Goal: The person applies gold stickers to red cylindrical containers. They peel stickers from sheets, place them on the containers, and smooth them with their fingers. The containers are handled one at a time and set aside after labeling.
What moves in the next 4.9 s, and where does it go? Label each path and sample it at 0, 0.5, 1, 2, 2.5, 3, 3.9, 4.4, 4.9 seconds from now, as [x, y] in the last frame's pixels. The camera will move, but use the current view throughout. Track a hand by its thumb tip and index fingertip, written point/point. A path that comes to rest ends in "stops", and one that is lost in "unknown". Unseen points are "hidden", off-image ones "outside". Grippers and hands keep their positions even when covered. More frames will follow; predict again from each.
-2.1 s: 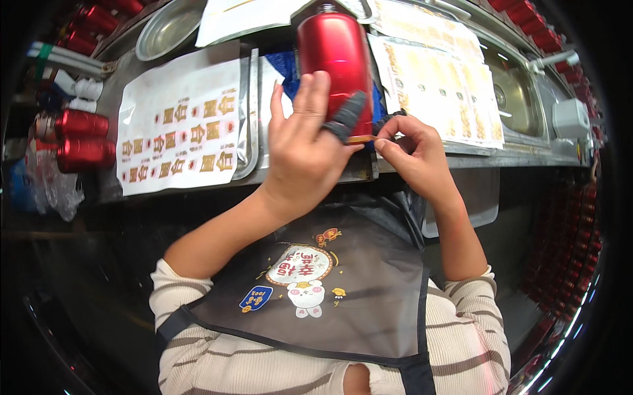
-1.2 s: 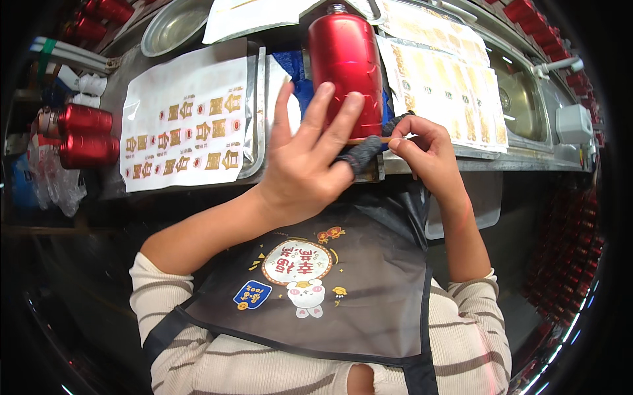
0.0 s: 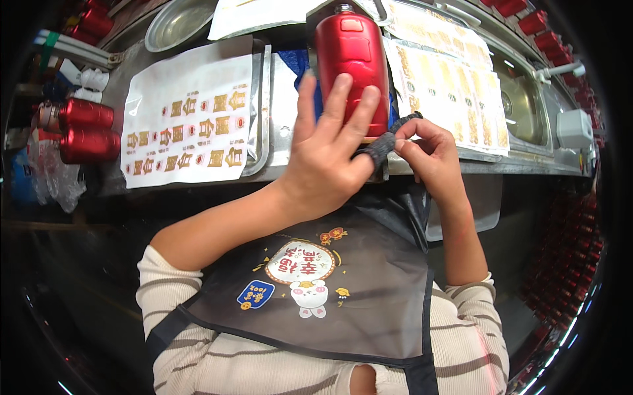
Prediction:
left hand: [362, 160]/[367, 143] [326, 169]/[321, 139] [349, 159]/[365, 140] [342, 165]/[344, 147] [342, 156]/[334, 112] [339, 162]/[350, 140] [334, 170]/[331, 148] [368, 143]/[379, 122] [331, 177]/[323, 148]
right hand: [396, 143]/[396, 146] [389, 146]/[392, 148] [394, 141]/[394, 144] [392, 137]/[396, 143] [386, 144]/[389, 148] [389, 139]/[393, 146] [396, 140]/[398, 145] [391, 138]/[392, 143] [341, 147]/[387, 125]

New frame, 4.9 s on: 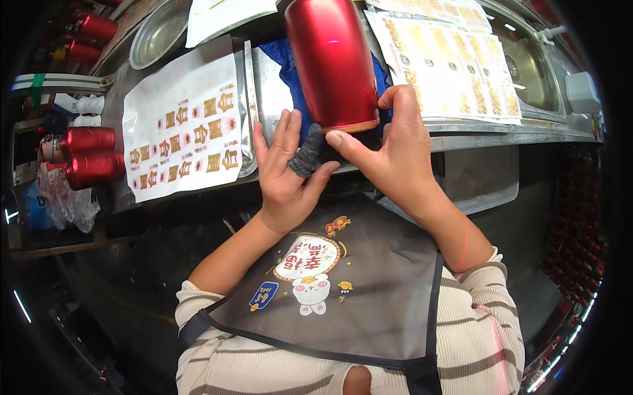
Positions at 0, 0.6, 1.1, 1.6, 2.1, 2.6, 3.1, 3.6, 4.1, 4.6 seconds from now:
red bottle: [331, 61] [329, 61] [328, 63] [327, 59] [318, 63] [316, 68] [326, 65] [325, 65] [332, 61] [336, 61]
thin gold strip sticker: [354, 127] [350, 127] [342, 130] [353, 131] [337, 138] [334, 138] [342, 135] [342, 135] [352, 134] [347, 133]
left hand: [331, 166]/[318, 137] [339, 157]/[334, 130] [332, 144]/[305, 82] [327, 134]/[304, 85] [335, 138]/[306, 93] [323, 146]/[292, 84] [332, 142]/[296, 76] [331, 149]/[297, 78] [334, 136]/[304, 78] [346, 146]/[313, 81]
right hand: [334, 136]/[381, 105] [351, 124]/[379, 110] [346, 133]/[379, 95] [332, 131]/[377, 76] [337, 131]/[366, 81] [360, 150]/[366, 90] [362, 141]/[372, 89] [367, 141]/[373, 93] [371, 131]/[378, 89] [359, 150]/[375, 127]

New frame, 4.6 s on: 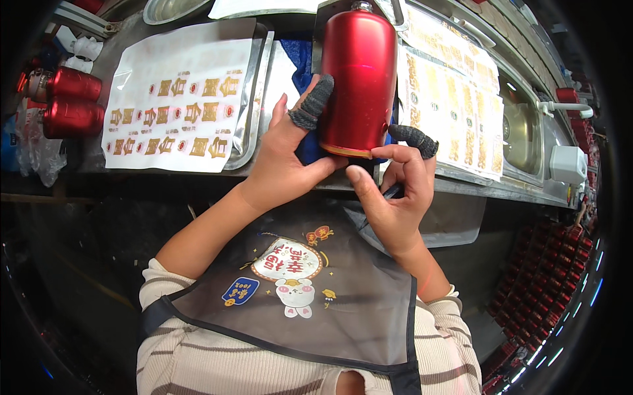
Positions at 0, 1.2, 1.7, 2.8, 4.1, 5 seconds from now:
dark blue squeegee card: [392, 192] [396, 210] [399, 176] hidden hidden hidden
left hand: [340, 162]/[329, 92] [337, 166]/[338, 98] [343, 170]/[352, 113] [345, 165]/[355, 123] [339, 158]/[322, 95] [335, 167]/[317, 90]
right hand: [354, 171]/[376, 153] [380, 160]/[385, 155] [372, 169]/[390, 162] [377, 156]/[392, 146] [361, 153]/[381, 130] [367, 158]/[383, 141]

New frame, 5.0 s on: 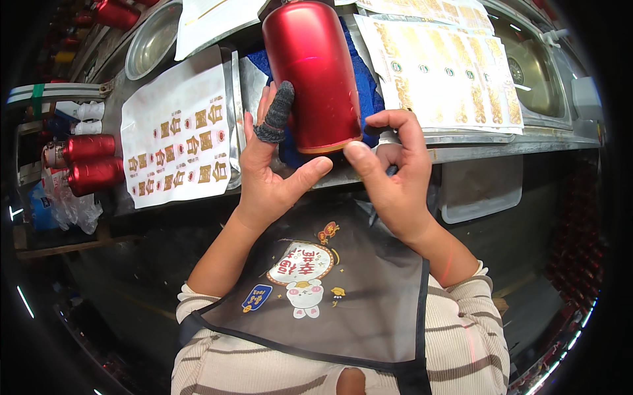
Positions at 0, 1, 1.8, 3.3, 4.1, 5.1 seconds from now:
red bottle: [313, 75] [316, 74] [313, 72] [319, 75] [322, 86] [322, 75]
thin gold strip sticker: [330, 147] [343, 144] [323, 145] [340, 152] [345, 163] [339, 150]
dark blue squeegee card: hidden hidden hidden [475, 64] [485, 29] [426, 93]
gold square-seal and calligraphy decal: hidden hidden hidden hidden [466, 0] [329, 68]
left hand: [326, 164]/[289, 93] [331, 151]/[296, 93] [309, 144]/[300, 93] [349, 150]/[314, 72] [358, 156]/[341, 104] [321, 80]/[287, 54]
right hand: [354, 147]/[369, 124] [357, 137]/[367, 115] [353, 184]/[348, 155] [466, 25]/[464, 18] [474, 3]/[477, 3] [337, 39]/[334, 30]

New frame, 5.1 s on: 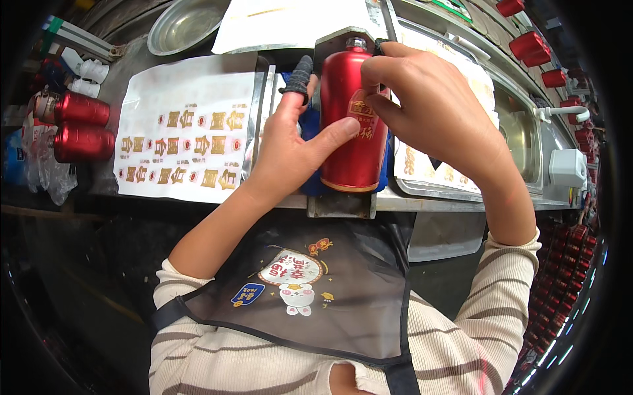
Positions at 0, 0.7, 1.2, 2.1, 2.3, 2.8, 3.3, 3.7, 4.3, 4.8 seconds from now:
dark blue squeegee card: [435, 160] [400, 188] [395, 193] [417, 126] [371, 93] [347, 105] [408, 60] [370, 126] [373, 158] [419, 158]
gold square-seal and calligraphy decal: [362, 117] [362, 113] [361, 111] [360, 110] [358, 114] [363, 98] [364, 112] [362, 107] [363, 112] hidden
left hand: [354, 126]/[322, 88] [356, 123]/[331, 84] [356, 124]/[335, 89] [363, 135]/[333, 84] [361, 134]/[332, 82] [319, 116]/[327, 95] [326, 107]/[330, 113] [342, 91]/[337, 86] [362, 205]/[348, 113] [351, 206]/[325, 89]
right hand: [379, 95]/[379, 87] [371, 123]/[391, 105] [366, 124]/[390, 105] [420, 117]/[431, 87] [374, 87]/[374, 67] [352, 121]/[348, 123] [403, 59]/[412, 47] [366, 125]/[370, 103] [378, 171]/[378, 167] [412, 120]/[405, 118]

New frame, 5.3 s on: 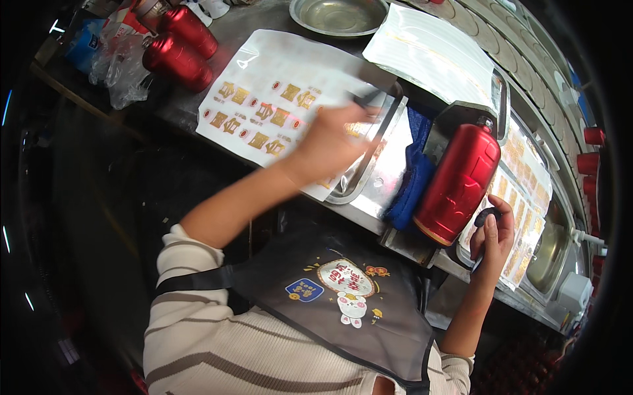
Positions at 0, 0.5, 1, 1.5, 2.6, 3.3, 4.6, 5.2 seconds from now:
thin gold strip sticker: [431, 234] [431, 234] [431, 234] [431, 234] [431, 234] [437, 237] [443, 236] [444, 238]
dark blue squeegee card: [477, 259] [482, 260] [474, 267] [463, 269] [459, 247] [461, 249] [466, 240] [475, 230]
gold two-character decal with red emblem: [237, 95] [306, 59] [297, 50] [331, 25] [487, 176] [479, 173] stops
left hand: [380, 144]/[378, 109] [292, 43]/[278, 31] [285, 34]/[282, 25] [322, 4]/outside [480, 140]/[493, 120] [456, 192]/[445, 132] [458, 196]/[447, 143] [469, 165]/[450, 135]
right hand: [486, 215]/[489, 199] [490, 222]/[493, 207] [483, 227]/[488, 211] [474, 229]/[485, 213] [472, 199]/[486, 177] [466, 198]/[485, 171] [467, 191]/[492, 148] [482, 174]/[495, 152]

